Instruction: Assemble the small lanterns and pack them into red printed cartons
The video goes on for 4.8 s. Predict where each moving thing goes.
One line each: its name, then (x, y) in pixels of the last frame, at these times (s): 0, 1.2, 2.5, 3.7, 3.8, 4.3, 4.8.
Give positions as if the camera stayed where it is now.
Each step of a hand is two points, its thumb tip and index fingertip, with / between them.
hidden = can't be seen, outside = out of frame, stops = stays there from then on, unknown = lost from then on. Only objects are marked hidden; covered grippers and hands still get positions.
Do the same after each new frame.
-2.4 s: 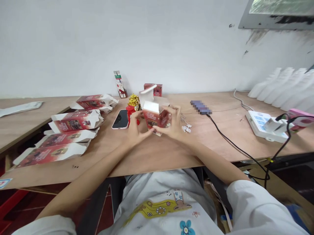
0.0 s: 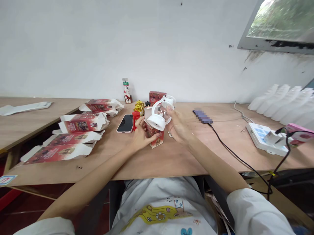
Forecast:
red printed carton: (156, 135) (157, 133) (158, 133) (179, 105) (175, 105) (170, 102) (170, 102)
white lantern: (161, 114) (157, 121) hidden hidden hidden hidden hidden
left hand: (159, 134)/(148, 118) (159, 136)/(151, 115) (159, 136)/(149, 114) (162, 145)/(162, 132) (162, 145)/(162, 132) (163, 145)/(164, 134) (162, 144)/(164, 135)
right hand: (168, 104)/(159, 107) (158, 125)/(155, 121) (163, 119)/(158, 116) (177, 108)/(183, 100) (174, 109)/(179, 101) (174, 106)/(179, 99) (131, 119)/(120, 120)

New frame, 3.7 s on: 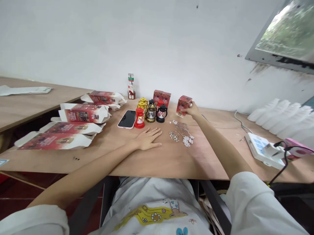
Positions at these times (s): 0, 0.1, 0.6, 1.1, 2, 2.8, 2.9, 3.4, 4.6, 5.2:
red printed carton: (184, 106) (179, 107) (174, 103) stops
red lantern: (140, 117) (140, 117) (140, 117) (140, 117) (187, 108) (193, 116) (193, 116) (187, 119) (165, 122) (164, 123)
left hand: (162, 145)/(163, 132) (162, 145)/(163, 132) (163, 145)/(165, 134) (162, 144)/(165, 135) (168, 140)/(166, 127) (179, 136)/(177, 133) (178, 135)/(177, 133) (171, 134)/(171, 135) (153, 132)/(151, 133) (152, 129)/(151, 132)
right hand: (181, 110)/(187, 103) (177, 110)/(183, 103) (178, 107)/(183, 101) (134, 115)/(123, 115) (175, 112)/(185, 101) (184, 115)/(192, 111) (184, 116)/(193, 111) (178, 119)/(187, 114) (160, 127)/(163, 119) (161, 127)/(162, 119)

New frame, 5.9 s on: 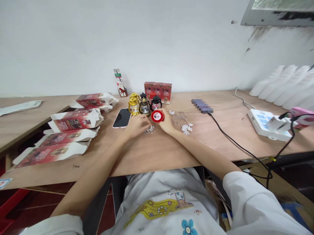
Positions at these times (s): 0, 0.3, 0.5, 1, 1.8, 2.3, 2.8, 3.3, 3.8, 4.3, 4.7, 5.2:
red lantern: (158, 116) (156, 119) (155, 119) (154, 118) (156, 117) (154, 119) (153, 120) (156, 117) (156, 117) (154, 119) (153, 120) (152, 122)
left hand: (151, 125)/(150, 127) (152, 119)/(152, 118) (153, 119)/(153, 119) (148, 115)/(148, 114) (151, 127)/(151, 128) (150, 117)/(151, 117) (151, 117)/(150, 117) (151, 129)/(150, 129) (149, 121)/(149, 122) (151, 117)/(151, 117) (152, 118)/(151, 118) (155, 121)/(150, 117)

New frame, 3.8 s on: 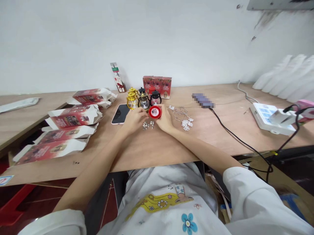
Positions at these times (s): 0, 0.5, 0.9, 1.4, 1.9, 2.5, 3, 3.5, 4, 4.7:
small white battery cover: hidden hidden hidden hidden hidden hidden hidden (167, 107) (149, 107) (150, 111)
left hand: (148, 117)/(148, 118) (150, 113)/(150, 113) (151, 113)/(150, 113) (154, 117)/(149, 112) (153, 115)/(148, 112) (184, 123)/(186, 122) (182, 119)/(183, 122) (165, 108)/(171, 106) (148, 110)/(151, 107) (150, 111)/(150, 109)

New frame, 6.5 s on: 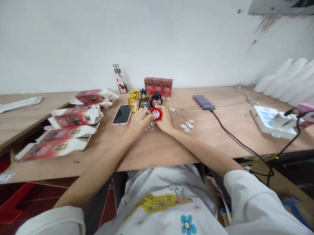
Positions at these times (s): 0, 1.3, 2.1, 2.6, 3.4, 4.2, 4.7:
red lantern: (156, 114) (156, 115) (155, 114) (153, 116) (143, 104) (145, 103) (149, 104)
small white battery cover: (156, 114) (155, 114) (154, 114) (153, 116) (139, 103) stops
left hand: (154, 117)/(154, 118) (153, 119)/(157, 117) (154, 115)/(154, 113) (157, 119)/(150, 111) (147, 108)/(136, 104) (139, 102)/(136, 104) (147, 108)/(138, 105)
right hand: (154, 118)/(155, 110) (154, 118)/(155, 110) (155, 118)/(154, 109) (154, 118)/(152, 110) (168, 110)/(163, 101) (169, 114)/(168, 115) (168, 115)/(169, 115)

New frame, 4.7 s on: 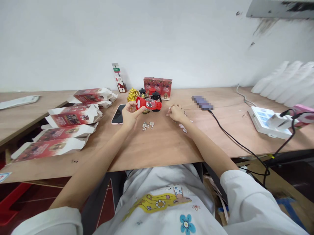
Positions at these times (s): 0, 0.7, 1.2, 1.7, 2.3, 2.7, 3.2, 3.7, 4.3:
red lantern: (148, 104) (144, 106) (149, 109) (150, 111) (150, 111) (149, 109) (149, 109) (150, 110) (148, 107)
small white battery cover: (138, 103) (144, 107) (150, 111) (151, 112) (151, 112) (152, 112) (152, 112) (152, 113) (139, 108)
left hand: (146, 108)/(137, 105) (149, 113)/(141, 107) (151, 116)/(148, 110) (152, 116)/(149, 111) (151, 117)/(150, 113) (153, 117)/(151, 115) (152, 119)/(152, 115) (153, 119)/(151, 116) (146, 113)/(141, 99)
right hand: (167, 115)/(168, 115) (166, 108)/(166, 109) (154, 111)/(154, 112) (154, 111)/(154, 112) (154, 111)/(153, 112) (153, 111)/(155, 111) (153, 111)/(157, 111) (152, 111)/(156, 113) (180, 111)/(179, 109)

